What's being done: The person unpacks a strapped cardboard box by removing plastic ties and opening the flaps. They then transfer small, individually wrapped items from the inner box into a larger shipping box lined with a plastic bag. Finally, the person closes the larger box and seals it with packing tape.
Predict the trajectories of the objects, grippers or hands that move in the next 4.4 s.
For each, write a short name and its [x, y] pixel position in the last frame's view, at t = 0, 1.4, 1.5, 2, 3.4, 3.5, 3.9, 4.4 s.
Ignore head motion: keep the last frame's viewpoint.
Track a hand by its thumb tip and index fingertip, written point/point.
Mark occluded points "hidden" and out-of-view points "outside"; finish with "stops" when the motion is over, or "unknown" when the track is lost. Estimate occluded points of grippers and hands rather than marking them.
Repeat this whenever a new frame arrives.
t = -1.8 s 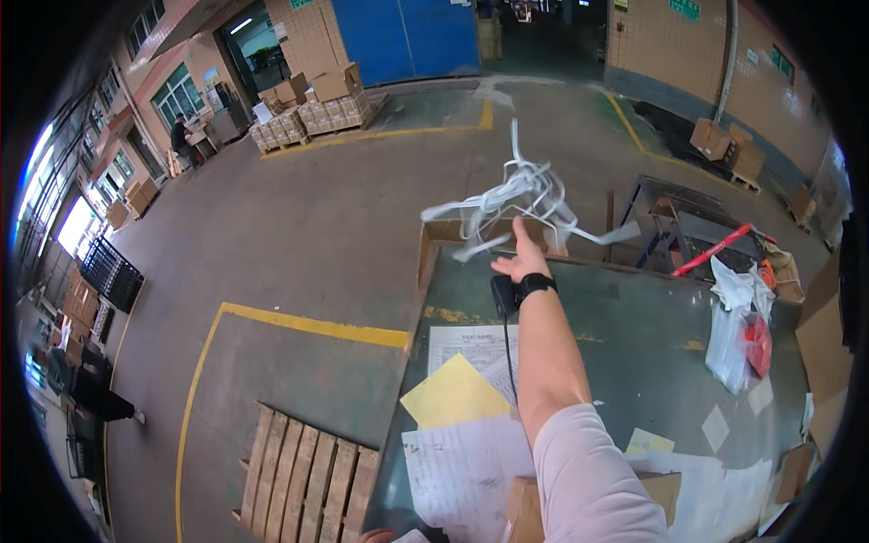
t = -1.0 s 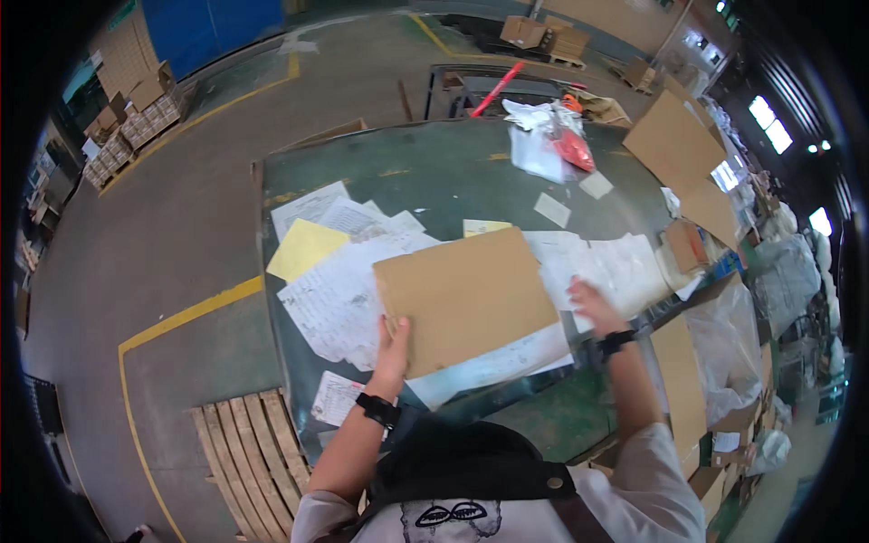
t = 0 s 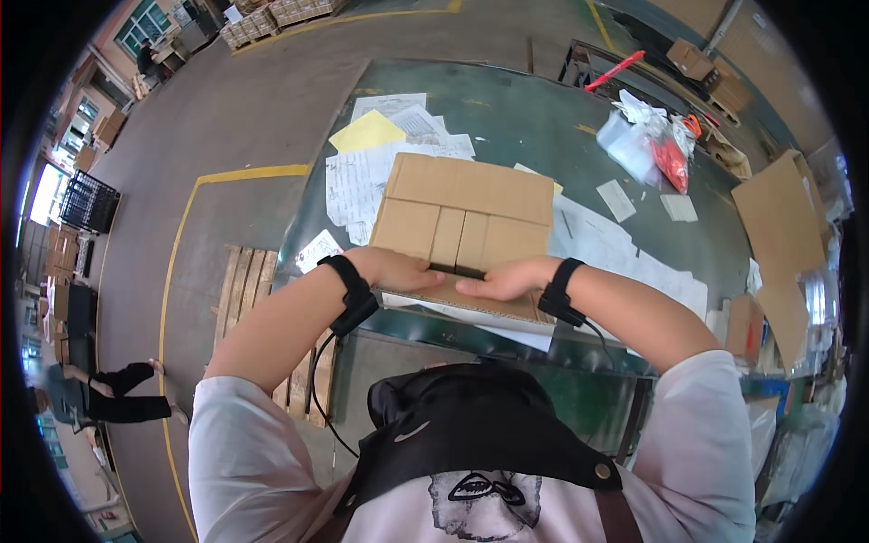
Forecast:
small labelled cardboard box: hidden hidden hidden [507, 231] [517, 256] [501, 263] [503, 297] [661, 333]
left hand: [447, 278]/[429, 269] [516, 256]/[492, 253] [529, 245]/[507, 250] [605, 312]/[596, 294] [506, 287]/[507, 289] [507, 321]/[507, 317] [473, 340]/[483, 322] [559, 332]/[563, 309]
right hand: [464, 292]/[484, 284] [525, 147]/[504, 130] [527, 153]/[507, 138] [594, 243]/[589, 232] [526, 230]/[532, 198] [516, 257]/[523, 228] [492, 323]/[503, 244] [714, 379]/[718, 316]

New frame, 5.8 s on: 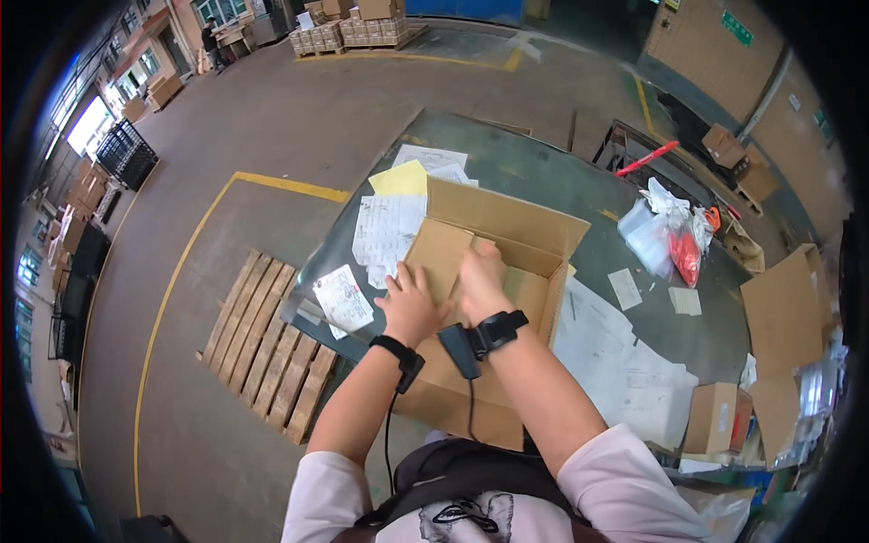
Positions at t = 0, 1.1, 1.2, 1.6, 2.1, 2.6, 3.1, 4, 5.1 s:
outer cardboard carton with flaps: [489, 292] [453, 326] [454, 323] [459, 298] [650, 314] [650, 314] [456, 301] [509, 258] [779, 209]
small labelled cardboard box: [445, 269] [429, 316] [429, 317] [416, 314] [696, 362] [730, 413] [724, 419] stops
shallow cardboard box lid: hidden hidden hidden hidden [702, 368] [736, 412] stops
left hand: [437, 305]/[410, 271] [400, 356]/[407, 343] [390, 353]/[407, 346] [367, 321]/[402, 318] [686, 326]/[678, 324] [751, 396]/[753, 376] [415, 419]/[385, 413] [378, 323]/[374, 311] [624, 248]/[621, 241]
right hand: [456, 246]/[467, 237] [438, 301]/[461, 259] [441, 304]/[465, 255] [435, 349]/[454, 296] [737, 438]/[734, 400] [725, 455]/[734, 452] [571, 398]/[584, 342] [536, 340]/[523, 333] [747, 256]/[736, 250]

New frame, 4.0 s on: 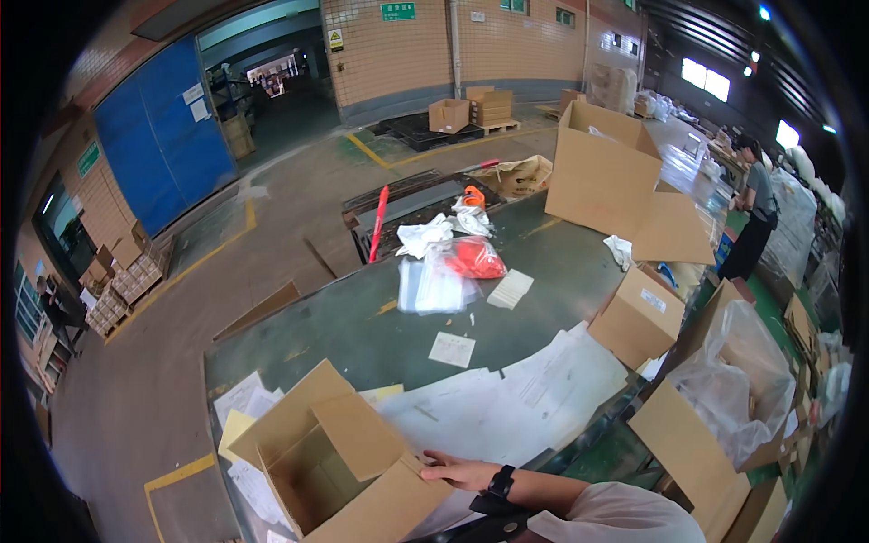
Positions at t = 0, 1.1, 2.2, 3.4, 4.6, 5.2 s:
outer cardboard carton with flaps: [333, 462] [521, 127] [568, 163] stops
shallow cardboard box lid: [649, 304] [649, 304] [622, 313] [581, 233] stops
handful of brown paper-wrapped items: hidden hidden hidden [646, 294] [647, 309] [666, 311]
left hand: outside [404, 358]/[399, 350] [644, 326]/[632, 329] [644, 257]/[642, 249] [642, 320]/[621, 309] [669, 342]/[646, 320]
right hand: [424, 469]/[419, 459] [531, 190]/[519, 195] [669, 320]/[657, 327] [671, 294]/[671, 291] [666, 341]/[651, 313] [670, 337]/[665, 322]

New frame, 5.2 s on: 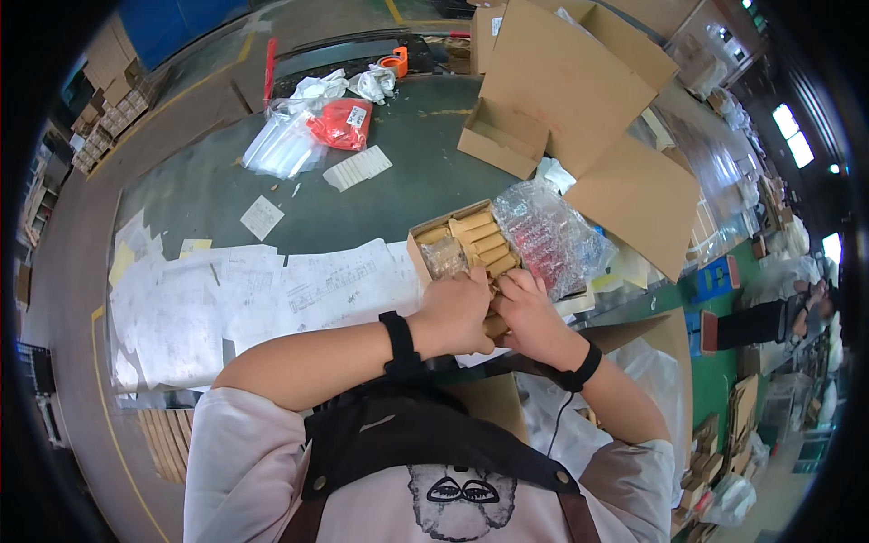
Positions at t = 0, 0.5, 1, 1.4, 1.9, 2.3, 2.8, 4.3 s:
handful of brown paper-wrapped items: [489, 299] [464, 235] [570, 377] [639, 430] [529, 436] [598, 399] [595, 429] hidden
left hand: [484, 346]/[469, 290] [467, 253]/[477, 240] [534, 397]/[554, 373] [616, 449]/[619, 438] [510, 449]/[515, 442] [586, 417]/[586, 405] [573, 452]/[580, 422] [475, 333]/[464, 314]
right hand: [500, 337]/[497, 312] [473, 263]/[468, 207] [567, 386]/[568, 358] [628, 457]/[632, 454] [573, 514]/[565, 512] [557, 375]/[558, 368] [591, 430]/[582, 421] [626, 402]/[633, 381]

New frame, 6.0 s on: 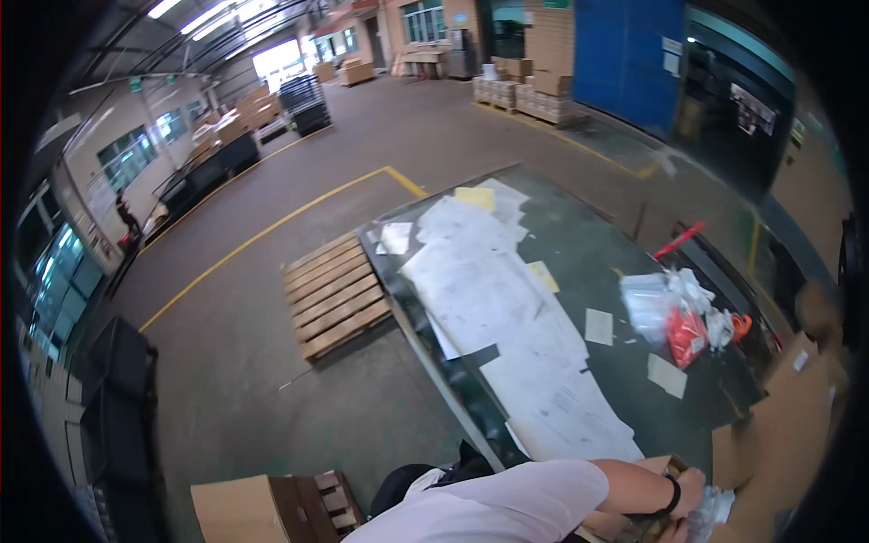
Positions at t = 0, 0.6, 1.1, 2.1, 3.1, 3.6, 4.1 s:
bubble wrap sheet: [709, 513] [709, 513] [709, 513] [674, 510] [680, 488] stops
handful of brown paper-wrapped items: hidden hidden [663, 533] [707, 471] [736, 397] outside outside
left hand: [674, 511]/[684, 492] [671, 524]/[678, 509] [644, 539]/[670, 515] [700, 485]/[708, 475] [744, 403]/[744, 406] unknown
right hand: [649, 532]/[676, 510] outside/[670, 530] outside [677, 530]/[675, 533] [742, 486]/[742, 485] unknown

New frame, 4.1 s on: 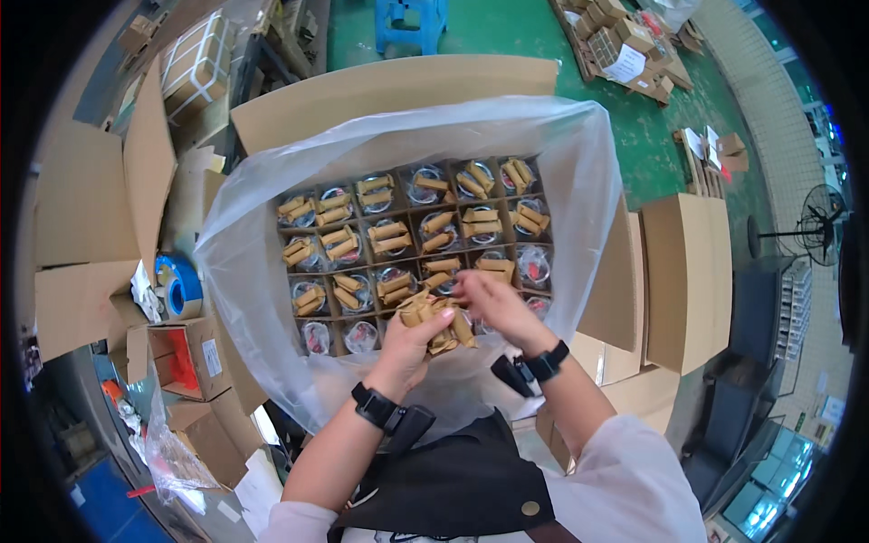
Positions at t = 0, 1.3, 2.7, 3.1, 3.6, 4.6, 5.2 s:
bubble wrap sheet: [174, 455] [174, 455] [174, 455] [174, 455] [174, 455] [222, 492] [242, 492]
handful of brown paper-wrapped items: [434, 320] [479, 407] [478, 341] [500, 307] hidden hidden hidden
left hand: [445, 312]/[442, 300] [480, 421]/[488, 405] [482, 328]/[491, 327] [500, 358]/[495, 347] [244, 486]/[242, 469] [201, 529]/[192, 519] [253, 485]/[247, 482]
right hand: [457, 290]/[458, 278] [529, 272]/[533, 251] [502, 339]/[503, 313] [507, 319]/[509, 307] [505, 299]/[504, 286] [186, 436]/[178, 443] [206, 429]/[190, 439]

